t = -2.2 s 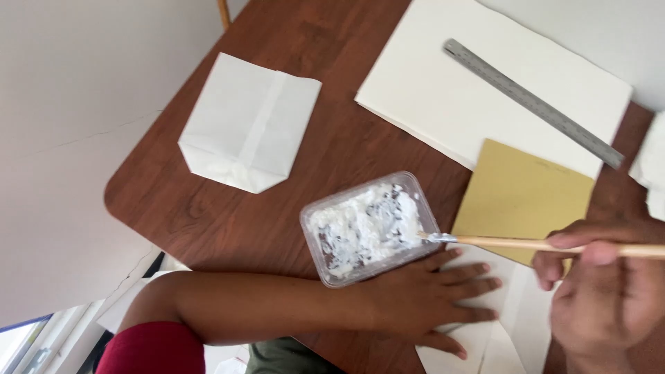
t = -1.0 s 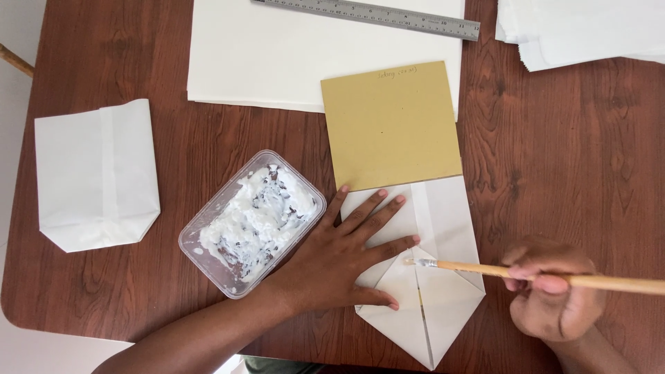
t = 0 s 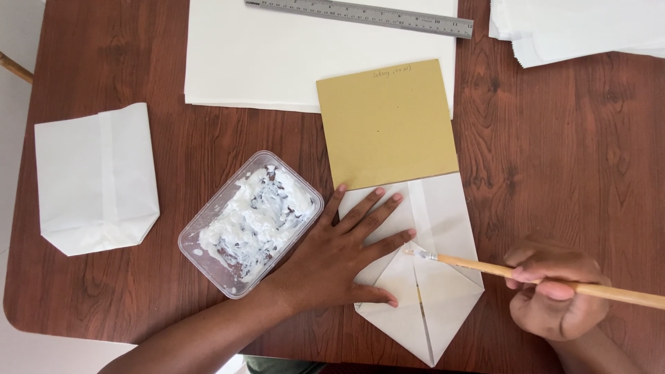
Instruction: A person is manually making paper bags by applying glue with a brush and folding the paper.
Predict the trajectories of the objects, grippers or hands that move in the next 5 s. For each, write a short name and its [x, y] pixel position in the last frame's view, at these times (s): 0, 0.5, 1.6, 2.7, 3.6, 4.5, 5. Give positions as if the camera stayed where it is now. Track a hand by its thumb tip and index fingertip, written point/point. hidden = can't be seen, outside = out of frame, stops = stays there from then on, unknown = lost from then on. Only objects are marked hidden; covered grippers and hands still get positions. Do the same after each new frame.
wooden glue brush: [551, 282] [551, 295] [557, 290] [560, 281] [550, 295] [515, 332] [542, 308]
right hand: [560, 289]/[522, 272] [564, 313]/[538, 285] [553, 297]/[527, 278] [549, 284]/[525, 268] [574, 312]/[530, 291] [528, 344]/[499, 326] [572, 334]/[532, 310]

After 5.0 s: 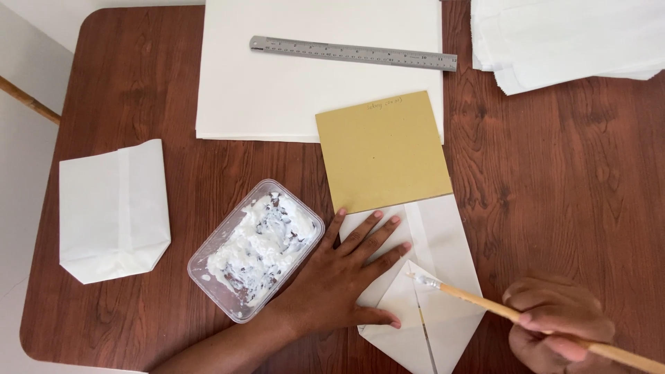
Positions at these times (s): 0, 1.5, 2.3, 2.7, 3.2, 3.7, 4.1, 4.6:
wooden glue brush: [540, 323] [267, 185] stops
left hand: [400, 326]/[409, 243] [393, 313]/[406, 246] [393, 308]/[386, 299] [389, 307]/[387, 302] [390, 312]/[392, 308] [385, 305]/[391, 301] stops
right hand: [565, 345]/[530, 325] [313, 186]/[350, 194] [445, 297]/[449, 288] [445, 292]/[446, 289] [426, 319]/[431, 313] [426, 322]/[437, 334] [425, 320]/[429, 324] [429, 348]/[427, 324]

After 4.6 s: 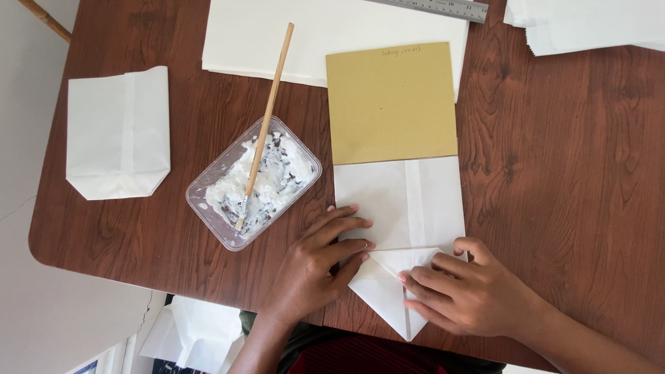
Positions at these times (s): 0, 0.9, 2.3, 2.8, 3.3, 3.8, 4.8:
wooden glue brush: [266, 125] [266, 125] [266, 125] [266, 125] [266, 125] [270, 115] [280, 94]
left hand: [365, 250]/[372, 247] [386, 317]/[375, 255] [391, 310]/[379, 254] [389, 324]/[375, 260] [372, 320]/[374, 293] [393, 270]/[383, 270] [398, 273]/[413, 256]
right hand: [405, 297]/[406, 276] [433, 312]/[430, 259] [418, 345]/[402, 310] [431, 328]/[414, 300] [429, 285]/[423, 249] [427, 281]/[415, 233] [267, 80]/[265, 92]

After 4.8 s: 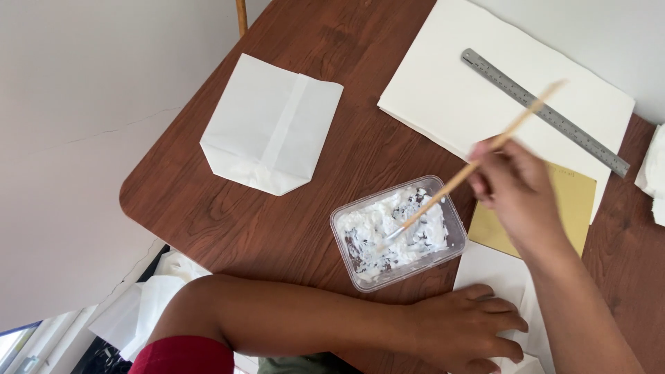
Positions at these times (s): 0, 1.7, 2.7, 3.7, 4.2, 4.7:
wooden glue brush: [470, 166] outside outside outside outside outside
left hand: [492, 371]/[513, 360] [510, 372]/[535, 365] stops
right hand: [478, 154]/[468, 162] outside outside outside outside outside

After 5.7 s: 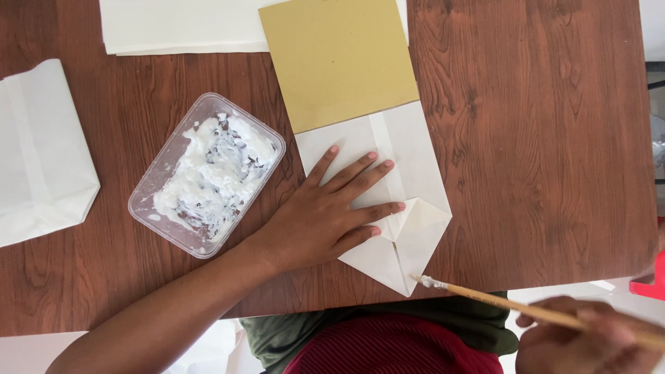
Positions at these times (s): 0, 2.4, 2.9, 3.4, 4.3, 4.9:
wooden glue brush: [545, 315] [507, 356] [548, 313] [497, 340] [526, 279] [195, 67]
left hand: [380, 229]/[402, 207] [380, 229]/[404, 206] [380, 228]/[403, 205] [379, 229]/[403, 206] [377, 231]/[400, 206] [385, 242]/[399, 209]
right hand: [600, 299]/[550, 314] [511, 350]/[519, 365] [629, 337]/[599, 317] [508, 334]/[525, 356] [562, 274]/[551, 288] [158, 47]/[197, 87]

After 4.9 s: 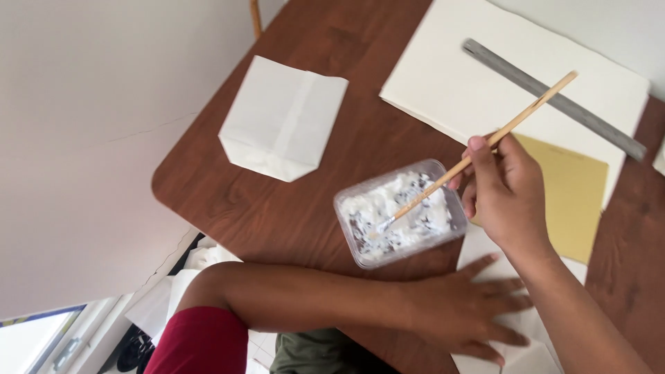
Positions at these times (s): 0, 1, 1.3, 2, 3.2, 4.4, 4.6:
wooden glue brush: [473, 156] [427, 173] stops
white paper bag with diamond-folded bottom: [514, 312] [514, 312] [516, 326] [495, 348] [500, 349] [497, 345] [496, 342]
yellow cardboard template: [545, 195] [545, 195] [545, 195] [553, 228] [570, 236] stops
left hand: [498, 364]/[524, 345] [511, 356]/[529, 345] [498, 359]/[507, 353] outside outside outside outside
right hand: [475, 138]/[468, 169] outside outside outside outside outside outside

